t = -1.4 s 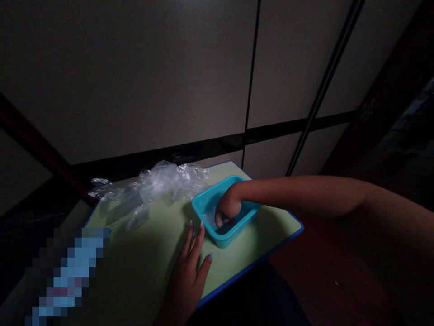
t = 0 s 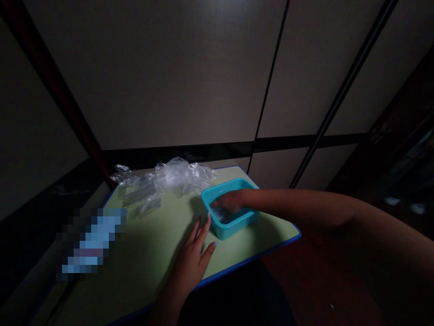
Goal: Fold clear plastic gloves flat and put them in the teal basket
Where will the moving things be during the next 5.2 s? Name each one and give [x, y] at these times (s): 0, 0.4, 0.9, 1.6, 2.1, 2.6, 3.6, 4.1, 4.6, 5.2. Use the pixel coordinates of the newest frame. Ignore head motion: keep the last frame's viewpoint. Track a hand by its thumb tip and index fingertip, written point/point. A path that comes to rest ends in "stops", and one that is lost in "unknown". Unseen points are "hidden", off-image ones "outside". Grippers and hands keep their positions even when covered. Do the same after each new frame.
teal plastic basket: [231, 209] [231, 209] [235, 208] [248, 183] [239, 171] [238, 171] stops
small folded clear plastic glove: [220, 214] [220, 213] [221, 211] [238, 184] [230, 170] hidden hidden hidden hidden hidden
clear plastic glove: hidden hidden hidden hidden hidden hidden [198, 179] [202, 178] [196, 192] [190, 202]
left hand: [211, 241]/[209, 216] [212, 242]/[208, 216] [211, 242]/[211, 217] [210, 242]/[210, 218] [215, 248]/[219, 227] [217, 251]/[219, 233] [219, 246]/[218, 245] [217, 242]/[218, 233] [191, 195]/[180, 186] [179, 190]/[179, 195]
right hand: [227, 222]/[212, 210] [241, 187]/[236, 176] [251, 194]/[251, 194] [264, 175]/[264, 177] [252, 170]/[253, 168] unknown

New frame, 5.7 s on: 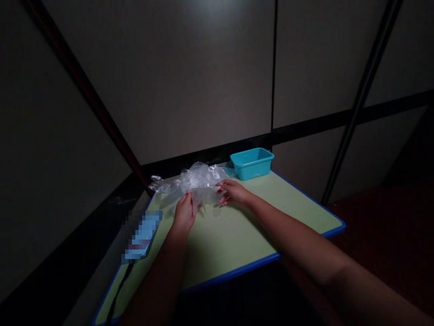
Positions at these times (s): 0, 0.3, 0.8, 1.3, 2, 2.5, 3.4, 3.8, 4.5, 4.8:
clear plastic glove: [205, 199] [210, 203] [213, 201] [215, 190] [213, 202] [217, 202] [222, 210] [222, 211] [208, 208] [212, 215]
left hand: [193, 187]/[196, 192] [202, 189]/[205, 196] [210, 194]/[212, 201] [203, 194]/[202, 199] [199, 190]/[201, 203] [208, 194]/[208, 195] [205, 193]/[205, 196] [204, 192]/[206, 193] unknown
right hand: [216, 184]/[216, 187] [215, 190]/[220, 193] [217, 188]/[220, 190] [230, 170]/[232, 176] [212, 204]/[211, 187] [214, 196]/[214, 197] [213, 191]/[218, 204] [221, 179]/[217, 190] [225, 178]/[222, 184] [216, 196]/[222, 197]

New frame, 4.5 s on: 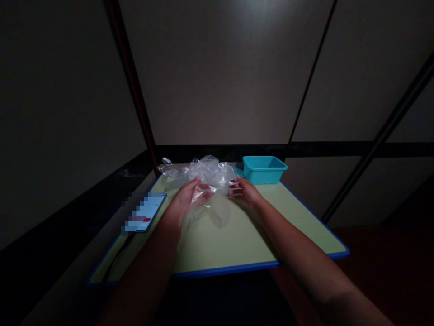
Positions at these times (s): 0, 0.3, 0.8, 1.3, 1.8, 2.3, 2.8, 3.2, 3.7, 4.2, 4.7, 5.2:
clear plastic glove: [212, 201] [217, 209] [220, 202] [219, 185] [216, 202] [219, 218] [219, 221] [219, 223] [221, 227] [216, 227] [217, 228] [216, 221]
right hand: [236, 177]/[231, 182] [225, 192]/[230, 194] [234, 186]/[237, 189] [239, 176]/[239, 178] [235, 183]/[233, 183] [233, 202]/[235, 201] [225, 198]/[226, 199] [221, 209]/[220, 210] [221, 209]/[217, 206] [225, 197]/[219, 195] [218, 218]/[216, 197] unknown

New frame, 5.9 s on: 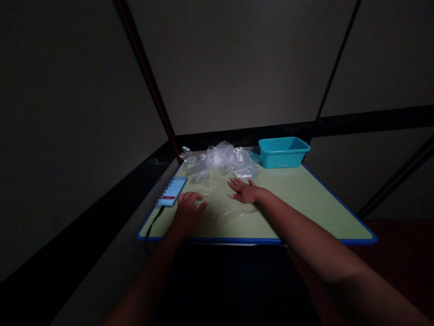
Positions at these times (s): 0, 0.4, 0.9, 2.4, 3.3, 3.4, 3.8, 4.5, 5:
left hand: [207, 203]/[204, 200] [219, 221]/[211, 220] [223, 209]/[214, 212] [228, 208]/[224, 196] [238, 196]/[233, 184] [241, 193]/[236, 182] [235, 193]/[230, 184] [207, 193]/[204, 185] [222, 187]/[218, 178]
right hand: [229, 196]/[227, 182] [230, 196]/[227, 182] [230, 197]/[228, 182] [230, 196]/[228, 182] [231, 214]/[226, 185] [232, 214]/[225, 185] [231, 217]/[227, 184] [231, 217]/[228, 184] [234, 208]/[232, 178]

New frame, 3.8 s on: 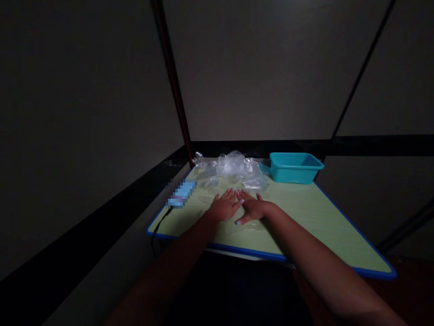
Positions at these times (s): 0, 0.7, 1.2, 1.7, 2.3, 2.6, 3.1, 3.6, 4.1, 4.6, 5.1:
left hand: [242, 202]/[238, 193] [214, 199]/[212, 191] [230, 194]/[227, 186] [242, 199]/[237, 188] [227, 189]/[222, 182] [239, 192]/[235, 184] [248, 200]/[245, 191] [231, 190]/[226, 184] [240, 193]/[236, 182] [244, 203]/[239, 191] [228, 193]/[223, 185]
right hand: [237, 225]/[235, 193] [237, 226]/[236, 192] [240, 217]/[241, 187] [246, 193]/[247, 182] [246, 193]/[248, 182] [246, 194]/[248, 183] [247, 194]/[248, 183] [245, 193]/[248, 183] [243, 195]/[244, 184] stops

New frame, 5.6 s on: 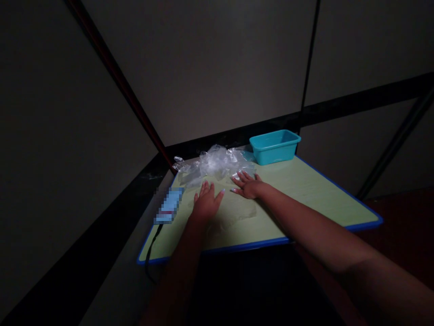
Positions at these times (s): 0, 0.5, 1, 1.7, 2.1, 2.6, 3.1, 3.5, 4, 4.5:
left hand: [223, 192]/[213, 185] [244, 208]/[231, 196] [220, 216]/[208, 204] [225, 207]/[216, 189] [224, 209]/[219, 181] [226, 223]/[223, 189] unknown

